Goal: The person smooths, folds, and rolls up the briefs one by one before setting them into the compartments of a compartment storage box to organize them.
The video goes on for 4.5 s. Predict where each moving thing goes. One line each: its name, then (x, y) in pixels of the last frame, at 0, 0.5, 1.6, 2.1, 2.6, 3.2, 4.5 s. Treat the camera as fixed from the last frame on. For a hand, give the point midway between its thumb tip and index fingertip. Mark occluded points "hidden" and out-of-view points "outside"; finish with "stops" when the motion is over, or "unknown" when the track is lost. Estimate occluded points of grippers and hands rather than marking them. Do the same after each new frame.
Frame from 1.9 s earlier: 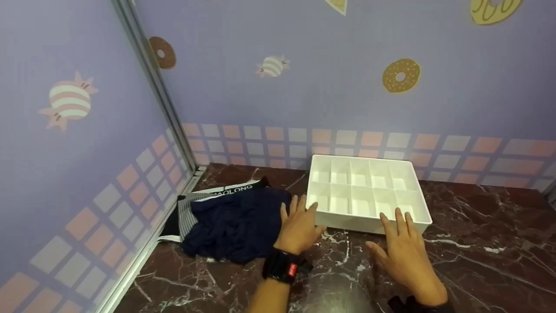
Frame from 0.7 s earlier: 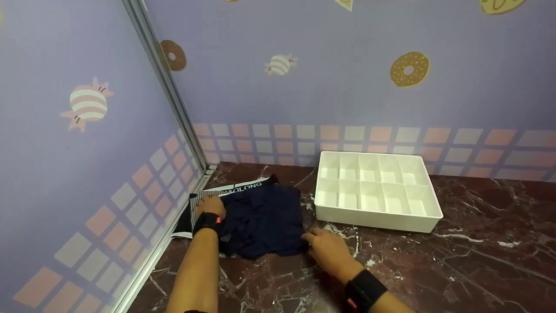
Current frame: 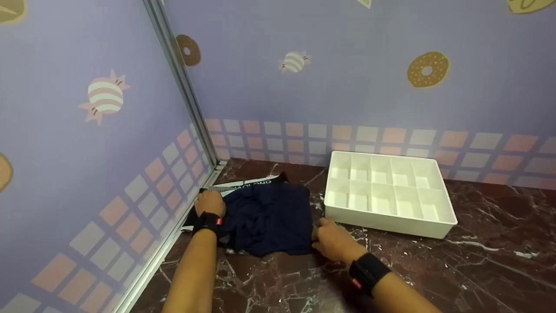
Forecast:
navy blue boxer briefs: (265, 219) (265, 217) (288, 265) (299, 271) (341, 276) (391, 276) (398, 275)
left hand: (217, 196) (238, 181) (256, 207) (268, 205) (289, 211) (320, 220) (312, 281)
right hand: (310, 240) (306, 228) (337, 284) (349, 252) (400, 254) (451, 239) (325, 237)

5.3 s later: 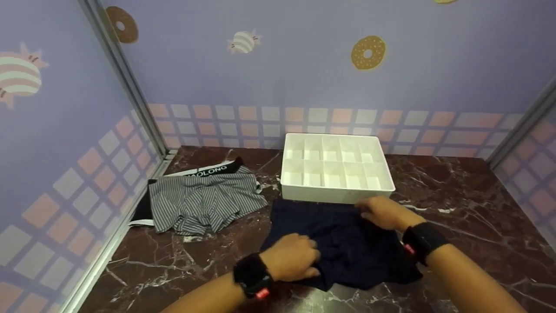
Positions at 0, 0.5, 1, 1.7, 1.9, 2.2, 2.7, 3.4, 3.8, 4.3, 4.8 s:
navy blue boxer briefs: (341, 242) (330, 241) (333, 242) (333, 244) (332, 247) (334, 248) (329, 248) (314, 255) (309, 257) (308, 255) (315, 256)
left hand: (312, 266) (398, 288) (407, 303) (302, 276) (295, 280) (290, 276) (262, 258) (247, 270) (232, 271) (227, 265) (238, 260)
right hand: (354, 208) (373, 217) (374, 222) (356, 250) (358, 256) (356, 246) (303, 207) (271, 205) (272, 205) (274, 198) (286, 194)

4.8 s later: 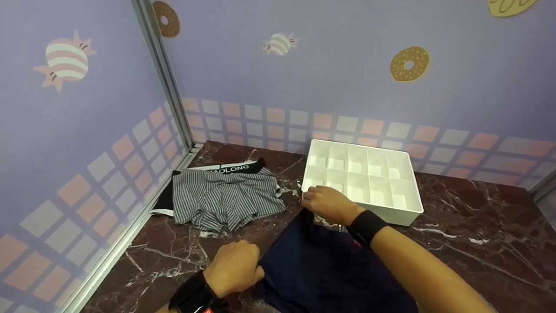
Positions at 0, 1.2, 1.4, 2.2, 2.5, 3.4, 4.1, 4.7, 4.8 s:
navy blue boxer briefs: (330, 271) (357, 278) (365, 281) (378, 280) (377, 274) (379, 287) (383, 288) stops
left hand: (252, 265) (299, 277) (311, 281) (360, 299) (384, 307) outside outside outside outside
right hand: (306, 203) (341, 211) (349, 212) (381, 222) (393, 225) (418, 250) (422, 262) (412, 255) (408, 252)

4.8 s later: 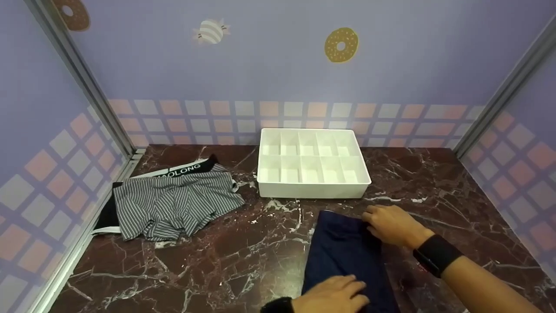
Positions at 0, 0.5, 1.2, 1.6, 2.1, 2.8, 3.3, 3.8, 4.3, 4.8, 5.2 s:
navy blue boxer briefs: (346, 258) (347, 263) (344, 264) (340, 259) (336, 258) (339, 261) (333, 261) (327, 261) (321, 251) (312, 242) (310, 242)
left hand: (360, 305) (324, 309) (317, 311) (321, 299) outside outside outside outside (297, 292) (272, 264) (276, 265)
right hand: (362, 221) (326, 221) (323, 218) (331, 212) (365, 225) (364, 224) (351, 221) (334, 222) (342, 225) (336, 225) (333, 231)

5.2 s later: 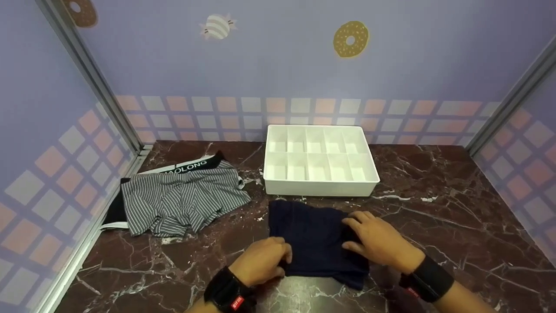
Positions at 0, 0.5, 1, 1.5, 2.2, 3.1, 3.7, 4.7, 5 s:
left hand: (282, 263) (277, 263) (272, 267) (272, 265) (275, 264) (274, 255) (280, 234) (281, 212) (278, 210)
right hand: (340, 230) (343, 270) (352, 272) (354, 270) (356, 268) (358, 260) (358, 245) (350, 212) (349, 209)

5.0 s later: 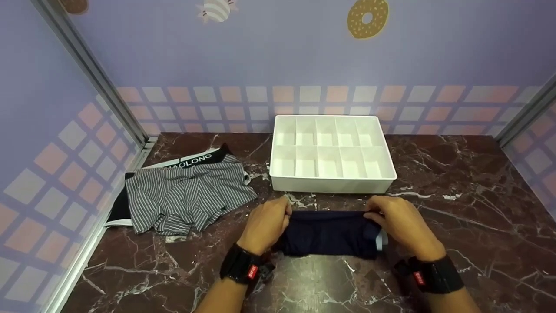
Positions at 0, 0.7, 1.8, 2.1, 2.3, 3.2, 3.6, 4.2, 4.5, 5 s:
navy blue boxer briefs: (328, 234) (326, 235) (328, 233) (328, 233) (328, 233) (328, 233) (326, 234) (326, 233) (325, 239) (329, 249)
left hand: (285, 210) (291, 209) (291, 232) (286, 232) (286, 233) (293, 237) (289, 238) (292, 240) (294, 255) (311, 287)
right hand: (362, 209) (359, 218) (361, 235) (365, 235) (362, 231) (359, 226) (358, 224) (356, 226) (352, 219) (341, 210)

